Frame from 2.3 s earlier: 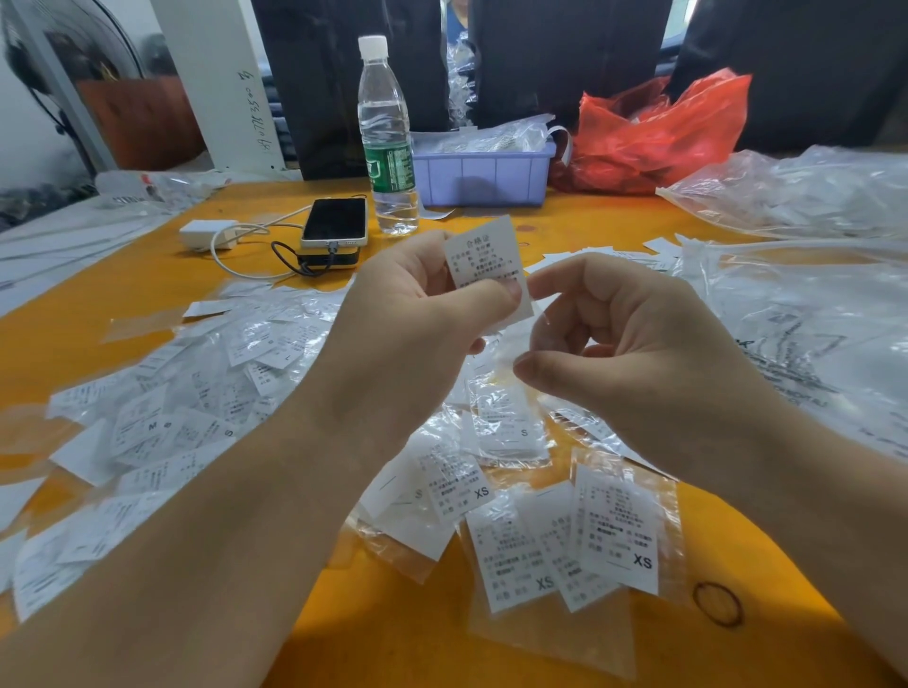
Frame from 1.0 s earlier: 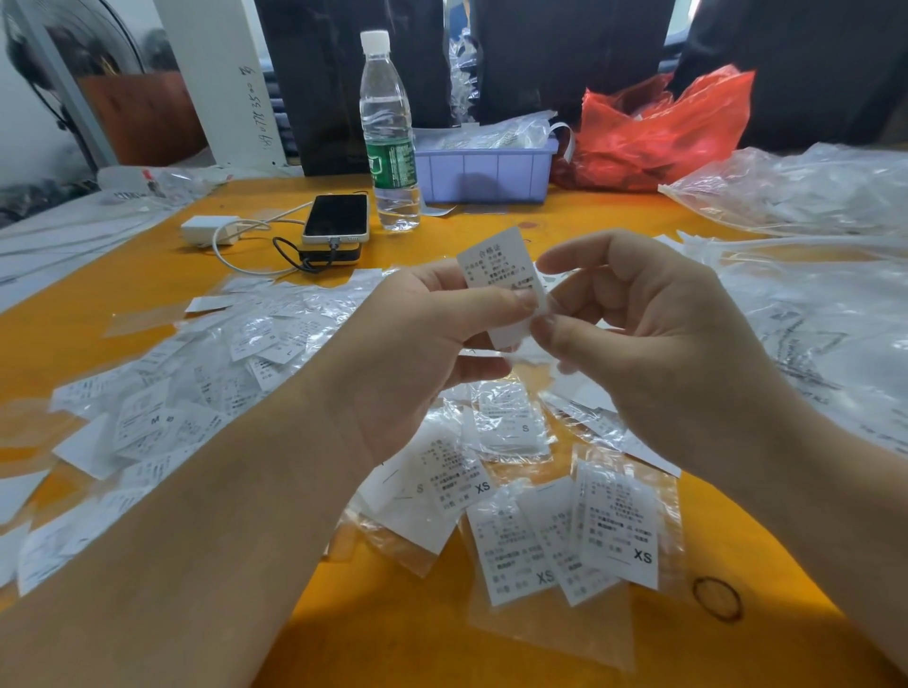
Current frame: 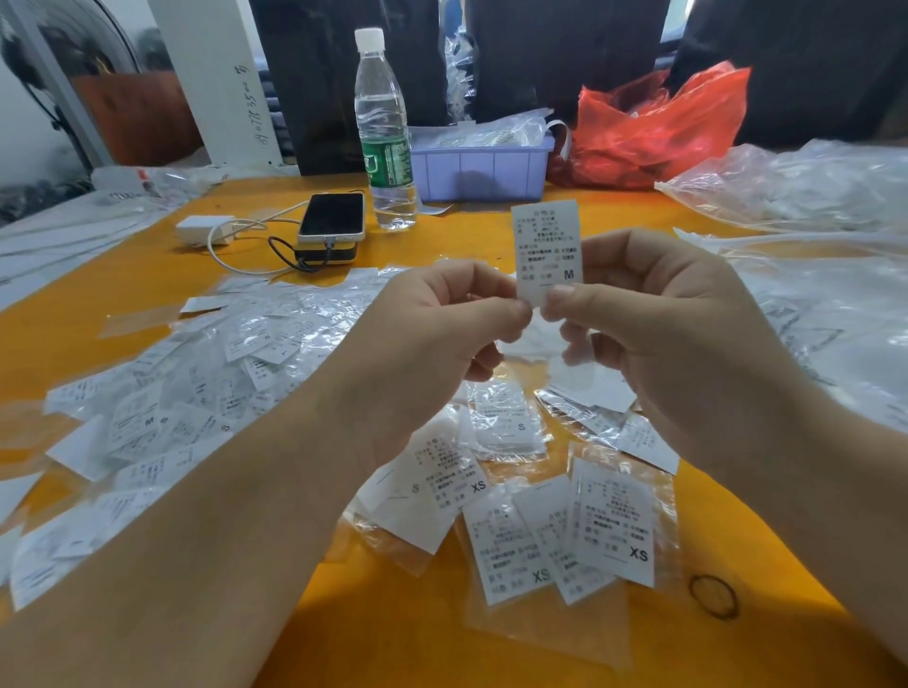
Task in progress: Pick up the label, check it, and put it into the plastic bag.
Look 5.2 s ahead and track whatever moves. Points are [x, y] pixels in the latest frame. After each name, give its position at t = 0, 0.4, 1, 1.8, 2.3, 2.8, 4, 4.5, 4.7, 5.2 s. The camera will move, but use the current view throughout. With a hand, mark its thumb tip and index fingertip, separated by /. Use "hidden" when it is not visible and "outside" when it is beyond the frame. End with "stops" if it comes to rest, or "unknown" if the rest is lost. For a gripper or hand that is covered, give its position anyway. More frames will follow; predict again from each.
white paper label, size M: [548, 252] [563, 250] [584, 232] [579, 232] [572, 237] [566, 245] [561, 255] [573, 244] stops
small clear plastic bag: [565, 352] hidden hidden [609, 348] [594, 347] [585, 345] [515, 302] [509, 299] [505, 296] [501, 297]
left hand: [521, 312]/[538, 314] [515, 299]/[534, 296] [532, 297]/[540, 292] [571, 347]/[593, 321] [585, 362]/[588, 346] [593, 384]/[599, 368] [539, 319]/[532, 264] [532, 305]/[521, 252] [531, 300]/[518, 248] [521, 307]/[520, 247]
right hand: [544, 295]/[545, 269] [566, 268]/[566, 276] [580, 255]/[573, 261] [570, 259]/[577, 277] [561, 257]/[571, 275] [559, 266]/[579, 280] [556, 272]/[575, 282] [566, 260]/[586, 269] [573, 253]/[593, 266] [575, 250]/[591, 261]

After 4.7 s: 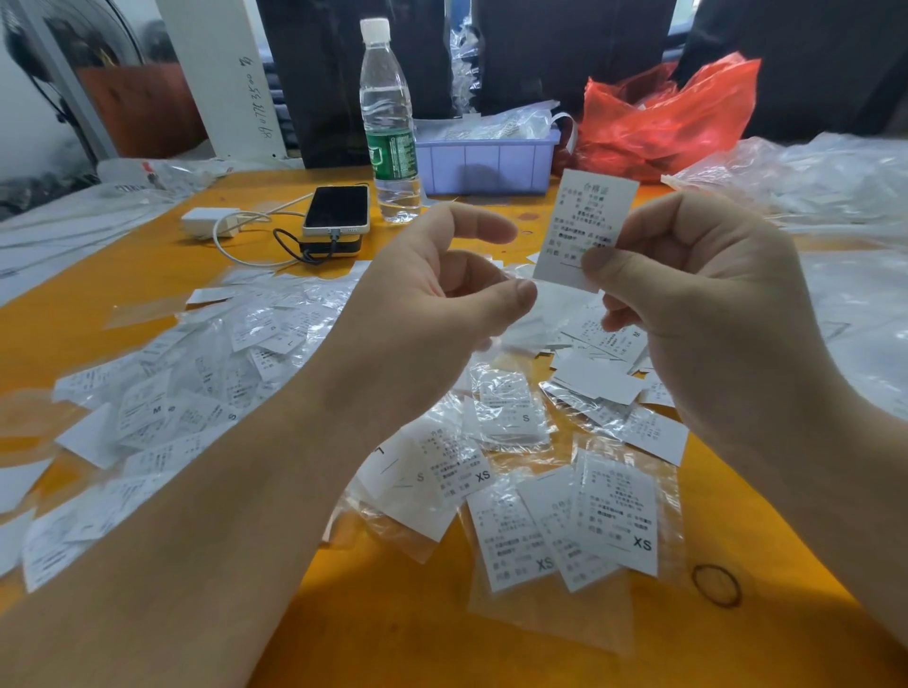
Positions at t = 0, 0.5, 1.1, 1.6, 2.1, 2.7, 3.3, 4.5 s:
white paper label, size M: [585, 231] [585, 230] [569, 251] [580, 241] [564, 247] [556, 274] [531, 307] [508, 319]
left hand: [537, 291]/[524, 238] [526, 297]/[526, 237] [522, 306]/[535, 257] [523, 306]/[542, 285] [538, 306]/[540, 276] [533, 302]/[531, 269] stops
right hand: [580, 244]/[600, 256] [581, 241]/[598, 252] [574, 271]/[586, 274] [583, 266]/[595, 264] [559, 274]/[587, 272] [574, 243]/[586, 262] [576, 254]/[565, 282] [553, 307]/[532, 318]

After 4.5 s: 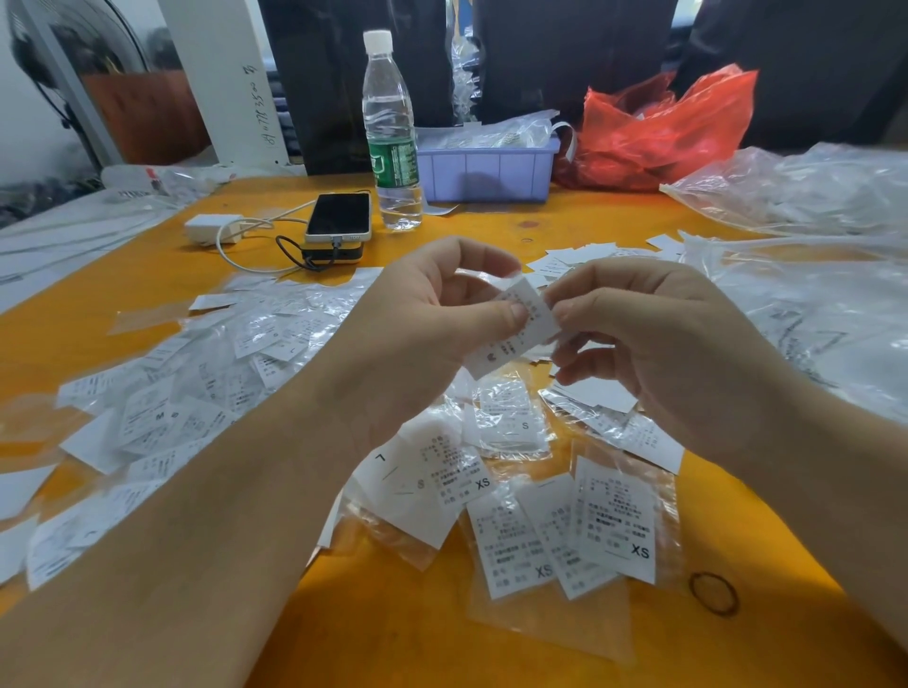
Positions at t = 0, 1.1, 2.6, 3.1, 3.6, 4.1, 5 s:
white paper label, size M: [508, 328] [504, 363] [488, 336] [501, 312] [508, 325] [515, 327] [465, 335]
small clear plastic bag: [518, 301] [515, 343] [502, 338] [514, 319] [524, 326] [515, 321] [486, 333]
left hand: [528, 313]/[526, 278] [545, 356]/[540, 300] [536, 336]/[528, 297] [506, 327]/[499, 280] [531, 340]/[528, 325] [524, 317]/[515, 308] [494, 324]/[486, 290]
right hand: [553, 316]/[532, 328] [517, 345]/[519, 329] [516, 330]/[516, 344] [530, 336]/[541, 342] [532, 328]/[532, 325] [552, 327]/[523, 296] [542, 320]/[533, 315]

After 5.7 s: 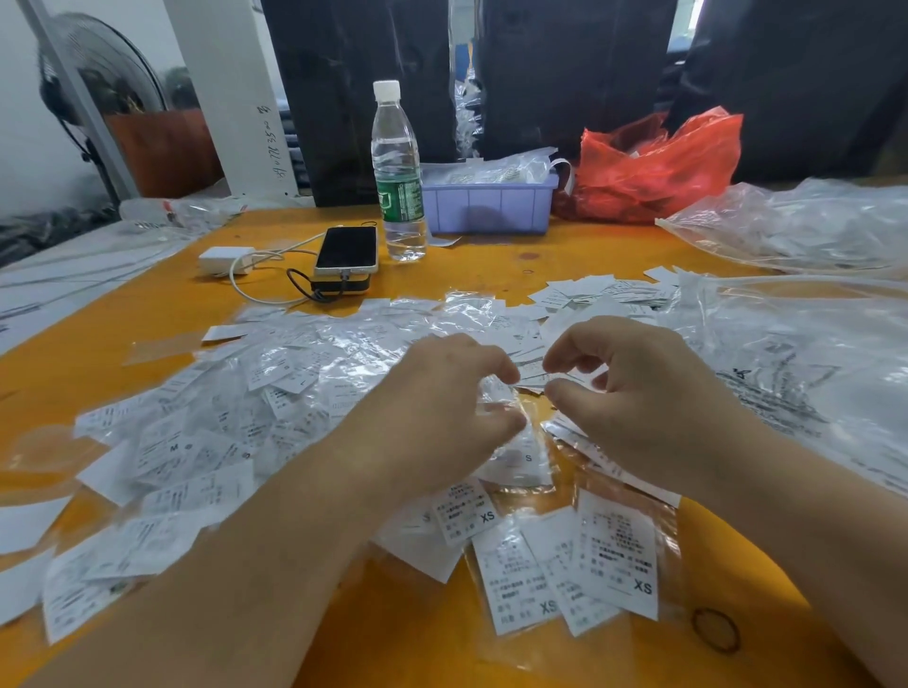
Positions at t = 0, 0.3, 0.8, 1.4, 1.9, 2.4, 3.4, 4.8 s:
white paper label, size M: hidden hidden hidden [540, 370] [540, 332] [522, 344] [522, 337] [712, 395]
left hand: [533, 406]/[526, 367] [480, 396]/[490, 347] [514, 412]/[530, 356] [547, 387]/[551, 360] [525, 336]/[527, 346] [527, 335]/[528, 350] [511, 335]/[527, 364] [740, 405]/[743, 423]
right hand: [546, 375]/[538, 359] [550, 406]/[555, 352] [584, 378]/[543, 358] [530, 372]/[523, 324] [546, 347]/[552, 351] [521, 363]/[525, 375] [536, 345]/[533, 349] [895, 450]/[868, 430]

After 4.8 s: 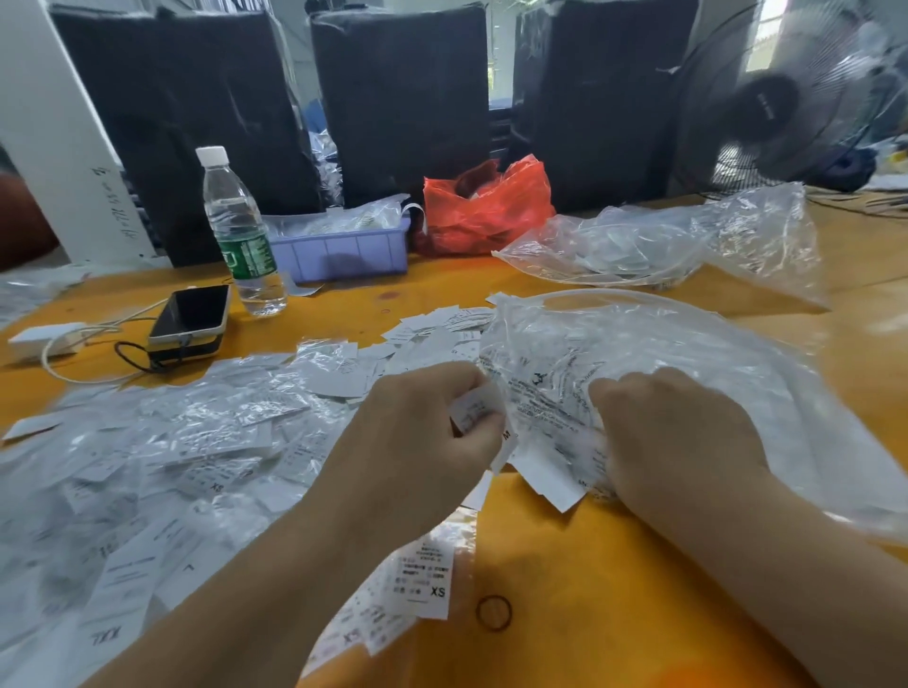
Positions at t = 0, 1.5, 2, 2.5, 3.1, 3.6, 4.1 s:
white paper label, size M: [477, 407] hidden [269, 406] [269, 405] [247, 398] stops
small clear plastic bag: hidden [307, 407] [306, 406] [301, 412] [293, 390] [291, 404] [309, 410]
small clear plastic bag: hidden hidden [342, 435] [339, 448] [355, 411] [389, 398] [426, 394]
left hand: [499, 412]/[500, 427] [278, 404]/[309, 407] [299, 397]/[305, 383] [303, 405]/[311, 392] [253, 403]/[286, 375] [256, 410]/[291, 377] [265, 405]/[286, 392]
right hand: [625, 424]/[602, 413] [329, 407]/[315, 379] [313, 417]/[314, 393] [305, 440]/[305, 396] [332, 401]/[308, 402] [388, 370]/[384, 365] [385, 355]/[390, 374]

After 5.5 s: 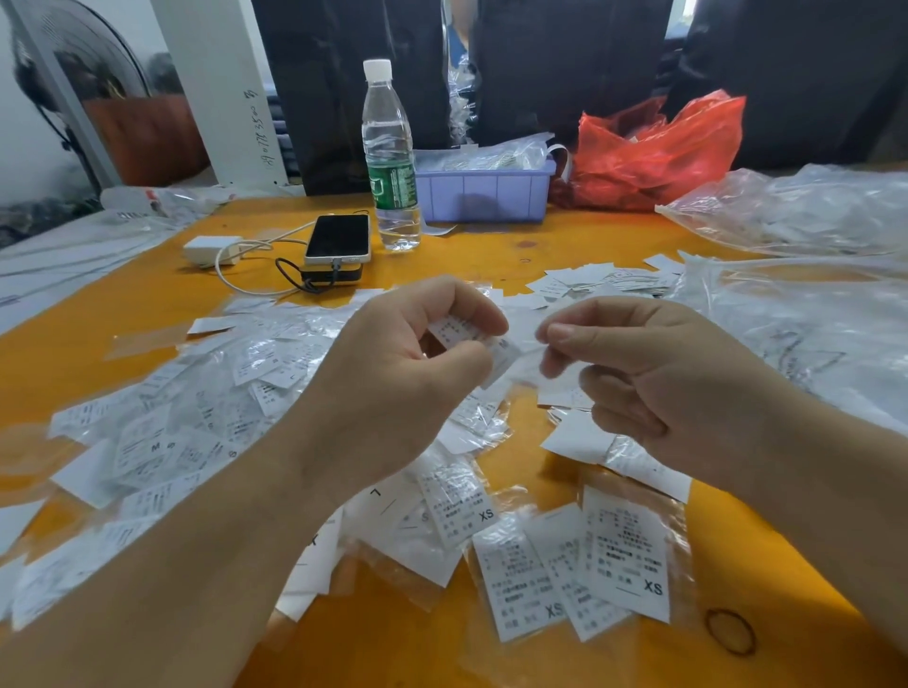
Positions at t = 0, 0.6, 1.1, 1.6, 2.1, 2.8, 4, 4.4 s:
white paper label, size M: [472, 345] [460, 334] [412, 311] [429, 320] [450, 333] [455, 288] [473, 331] [474, 327]
small clear plastic bag: [525, 355] [521, 318] [522, 324] [524, 389] [514, 380] [518, 363] [538, 368] [538, 366]
left hand: [481, 355]/[517, 337] [472, 345]/[502, 321] [412, 308]/[444, 304] [524, 354]/[533, 376] [536, 342]/[510, 348] [471, 308]/[485, 271] [491, 363]/[511, 284] [488, 363]/[509, 282]
right hand: [544, 342]/[537, 350] [565, 319]/[547, 329] [566, 320]/[568, 354] [530, 362]/[560, 401] [529, 364]/[520, 380] [533, 377]/[522, 382] [532, 351]/[545, 370] [533, 347]/[548, 370]

